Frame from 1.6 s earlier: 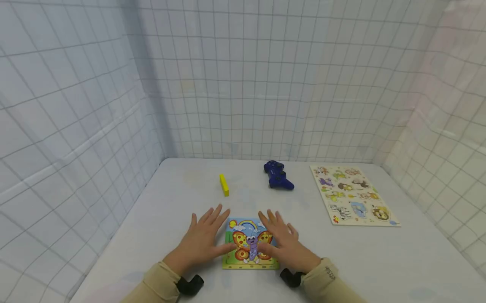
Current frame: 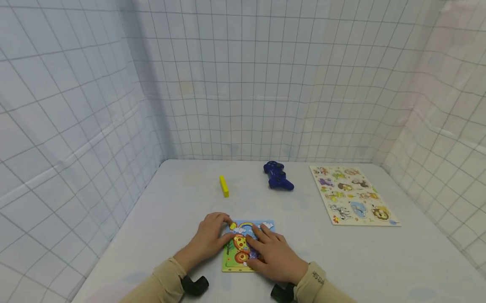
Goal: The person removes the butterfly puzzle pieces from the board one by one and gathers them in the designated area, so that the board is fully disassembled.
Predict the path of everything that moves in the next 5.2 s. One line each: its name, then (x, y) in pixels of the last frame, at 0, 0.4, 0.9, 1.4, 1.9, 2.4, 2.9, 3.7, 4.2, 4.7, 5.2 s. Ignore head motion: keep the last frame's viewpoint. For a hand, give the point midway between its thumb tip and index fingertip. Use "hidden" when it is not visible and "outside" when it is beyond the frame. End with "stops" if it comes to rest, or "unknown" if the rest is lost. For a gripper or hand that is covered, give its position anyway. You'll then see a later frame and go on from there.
yellow sun puzzle piece: (235, 230) (236, 228) (237, 225) (234, 221) (214, 212) (178, 200) (172, 216) (177, 228) stops
left hand: (225, 229) (226, 227) (225, 224) (221, 221) (202, 210) (167, 199) (160, 215) (164, 228) (164, 228) (204, 214) (228, 225)

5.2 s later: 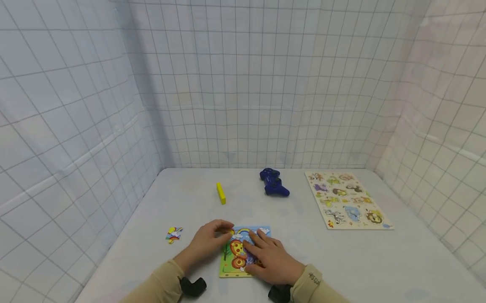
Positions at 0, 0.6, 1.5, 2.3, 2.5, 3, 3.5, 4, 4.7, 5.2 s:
rainbow puzzle piece: (245, 232) (245, 232) (247, 233) (243, 221) (240, 219) (211, 215) (200, 223) (193, 232) stops
left hand: (226, 230) (230, 236) (232, 232) (227, 220) (224, 219) (195, 212) (185, 220) (178, 230) (178, 233) (179, 234)

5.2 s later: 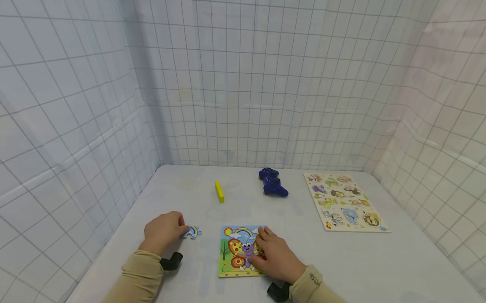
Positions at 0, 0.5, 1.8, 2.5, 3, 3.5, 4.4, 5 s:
cloud and wing-tip puzzle piece: (256, 232) (256, 232) (256, 232) (256, 232) (260, 234) (260, 233) (255, 224) (222, 217)
left hand: (177, 231) (178, 230) (224, 234) (238, 230) (246, 239) (247, 239) (242, 225) (209, 218)

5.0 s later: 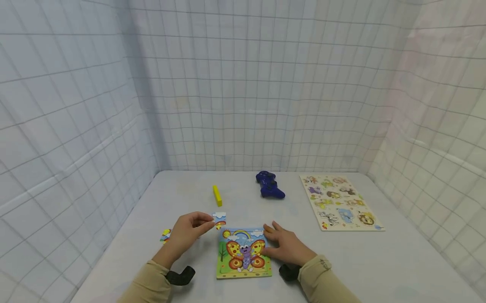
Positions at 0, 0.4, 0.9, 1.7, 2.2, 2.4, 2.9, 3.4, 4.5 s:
cloud and wing-tip puzzle piece: (219, 220) (210, 218) (210, 234) (211, 235) (210, 237) (208, 232) stops
left hand: (207, 221) (197, 219) (198, 233) (197, 237) (199, 236) (209, 236) (218, 247) stops

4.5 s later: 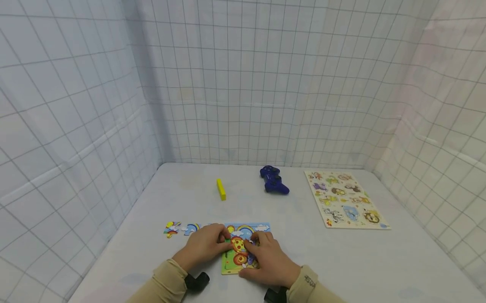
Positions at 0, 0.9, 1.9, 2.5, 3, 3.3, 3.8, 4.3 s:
tree and yellow wing puzzle piece: (235, 246) (235, 245) (236, 245) (234, 244) (235, 244) (234, 239) (232, 236) (179, 244)
left hand: (224, 243) (224, 244) (224, 240) (223, 236) (223, 233) (220, 227) (218, 226) (169, 234)

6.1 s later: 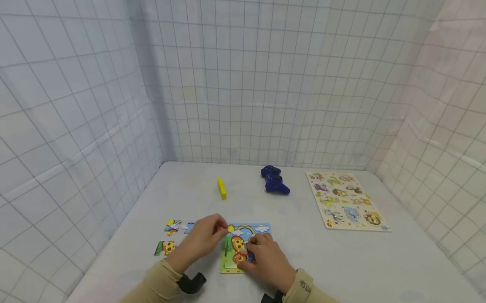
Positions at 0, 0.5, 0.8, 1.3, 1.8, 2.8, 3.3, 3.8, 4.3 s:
purple butterfly face puzzle piece: hidden (250, 245) (250, 245) (250, 245) (251, 243) (245, 232) (239, 233) (206, 236) (187, 245)
left hand: (210, 227) (232, 241) (234, 240) (235, 239) (237, 236) (230, 225) (224, 226) (194, 228) (176, 237)
right hand: (233, 255) (239, 243) (247, 249) (248, 251) stops

